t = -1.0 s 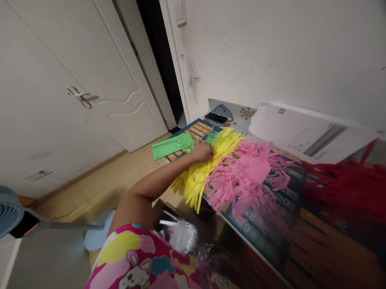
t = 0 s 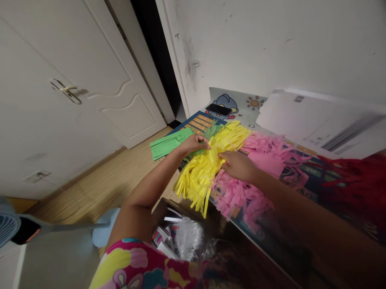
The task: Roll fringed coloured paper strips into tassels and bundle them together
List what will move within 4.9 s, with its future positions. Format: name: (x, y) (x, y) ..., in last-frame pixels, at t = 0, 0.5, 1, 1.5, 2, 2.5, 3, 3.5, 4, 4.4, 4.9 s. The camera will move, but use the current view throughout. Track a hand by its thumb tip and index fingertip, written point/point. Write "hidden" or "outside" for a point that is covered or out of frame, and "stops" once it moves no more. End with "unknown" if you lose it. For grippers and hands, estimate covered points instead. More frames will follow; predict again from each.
light green fringed paper sheet: (211, 132) (199, 133) (191, 34) outside outside (322, 90) (271, 135) stops
yellow fringed paper sheet: (213, 153) (215, 148) (214, 90) outside outside outside outside outside outside outside outside
left hand: (212, 148)/(208, 146) (214, 152)/(209, 152) (209, 50)/(208, 54) unknown

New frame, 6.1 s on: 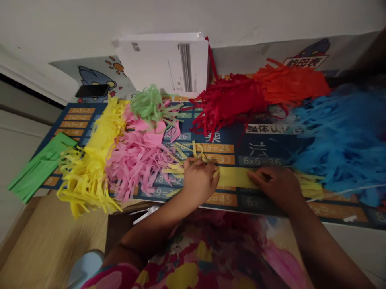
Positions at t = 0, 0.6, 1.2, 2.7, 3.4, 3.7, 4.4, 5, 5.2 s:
yellow fringed paper sheet: (234, 177) (240, 177) (231, 174) (231, 171) (229, 168) stops
left hand: (217, 171)/(216, 171) (223, 178)/(219, 179) (217, 181)/(219, 178) (222, 177)/(219, 175) (214, 167)/(210, 169) (214, 165)/(208, 169) (223, 170)/(220, 169) (216, 169)/(214, 169) (216, 166)/(214, 168)
right hand: (248, 170)/(259, 183) (260, 170)/(264, 167) (251, 182)/(243, 177) (243, 179)/(243, 177) (246, 167)/(248, 170) (246, 166)/(250, 170) (239, 166)/(242, 168) (242, 164)/(242, 166) (242, 164)/(244, 166)

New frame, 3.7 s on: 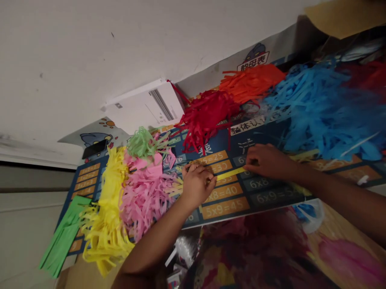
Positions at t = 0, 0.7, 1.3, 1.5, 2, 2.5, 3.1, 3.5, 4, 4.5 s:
yellow fringed paper sheet: (230, 173) (230, 173) (229, 172) (229, 173) (228, 174) (257, 240) (238, 279) (216, 247) (210, 241) (218, 231)
left hand: (215, 175)/(212, 180) (224, 177)/(221, 177) (218, 178)/(217, 178) (218, 176)/(216, 178) (224, 180)/(227, 177) (218, 231)/(240, 232) (243, 240)/(247, 234) (215, 223)/(213, 218) (210, 214)/(208, 208) (222, 206)/(224, 203)
right hand: (245, 165)/(250, 167) (238, 168)/(242, 168) (240, 165)/(242, 166) (241, 165)/(243, 166) (231, 173)/(234, 176) (230, 225)/(233, 216) (242, 240)/(249, 235) (251, 123)/(247, 123) (248, 116)/(247, 121) (233, 201)/(231, 197)

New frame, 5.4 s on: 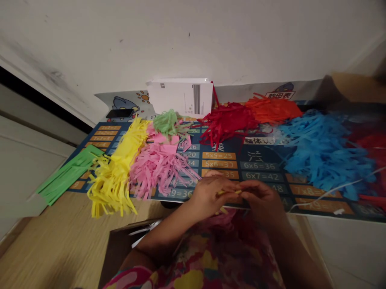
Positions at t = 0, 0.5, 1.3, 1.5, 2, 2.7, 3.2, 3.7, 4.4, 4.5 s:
yellow fringed paper sheet: (222, 201) (220, 197) (225, 195) (226, 205) (225, 201) (224, 196) (234, 206) (240, 201) (242, 201) (247, 211)
thin white string: (335, 189) (335, 189) (335, 189) (335, 189) (335, 189) (335, 189) (335, 189) (323, 192) (320, 159) (264, 167)
left hand: (239, 194)/(236, 189) (233, 187)/(229, 188) (242, 197)/(240, 192) (243, 199)/(241, 197) (240, 206)/(241, 206) (237, 198)/(234, 195) (240, 197)/(241, 198) (248, 191)/(248, 193) (250, 183)/(244, 183) (254, 184)/(248, 183)
right hand: (239, 191)/(238, 188) (237, 189)/(238, 185) (239, 193)/(243, 195) (239, 197)/(243, 200) (240, 204)/(244, 205) (237, 200)/(239, 198) (246, 199)/(244, 199) (344, 167)/(337, 167) (295, 177)/(285, 175) (260, 181)/(250, 180)

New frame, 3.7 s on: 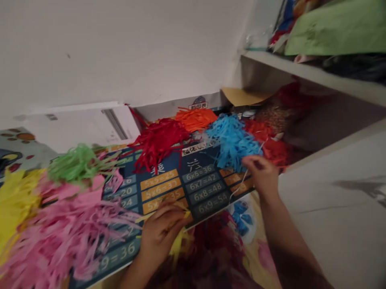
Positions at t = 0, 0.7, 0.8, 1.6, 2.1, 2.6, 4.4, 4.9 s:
light green fringed paper sheet: (77, 165) (77, 165) (77, 165) (77, 165) (77, 165) (77, 165) (86, 165) (83, 159)
yellow fringed paper sheet: (180, 235) (179, 240) (180, 255) (146, 282) (150, 276) (156, 277) outside outside
thin white string: (243, 180) (230, 162) (191, 192) (193, 210) (168, 228) (182, 260) (223, 200) (223, 200)
left hand: (185, 218)/(186, 220) (181, 213)/(181, 210) (183, 214)/(184, 209) (158, 237)/(161, 237) (162, 233)/(163, 225) (176, 229)/(172, 225) (83, 175)/(77, 176) (34, 166)/(69, 165)
right hand: (242, 159)/(241, 160) (217, 182)/(213, 182) (192, 203)/(186, 204) (207, 171)/(206, 175) (170, 226)/(173, 234) (173, 221)/(175, 223) unknown

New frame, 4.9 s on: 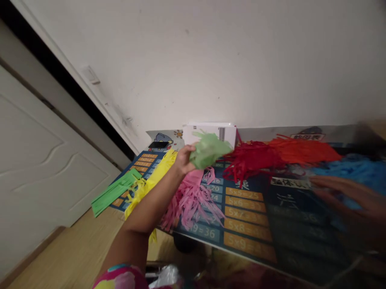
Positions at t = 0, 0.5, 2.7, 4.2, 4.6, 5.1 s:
light green fringed paper sheet: (209, 150) (248, 213) (277, 225) (262, 208) (265, 210) (267, 212)
left hand: (202, 147)/(208, 151) (236, 199)/(242, 183) (261, 234)/(267, 224) (248, 205)/(243, 204) (250, 210)/(252, 210) (249, 212)/(248, 214)
right hand: (317, 191)/(307, 180) (257, 203)/(258, 206) unknown

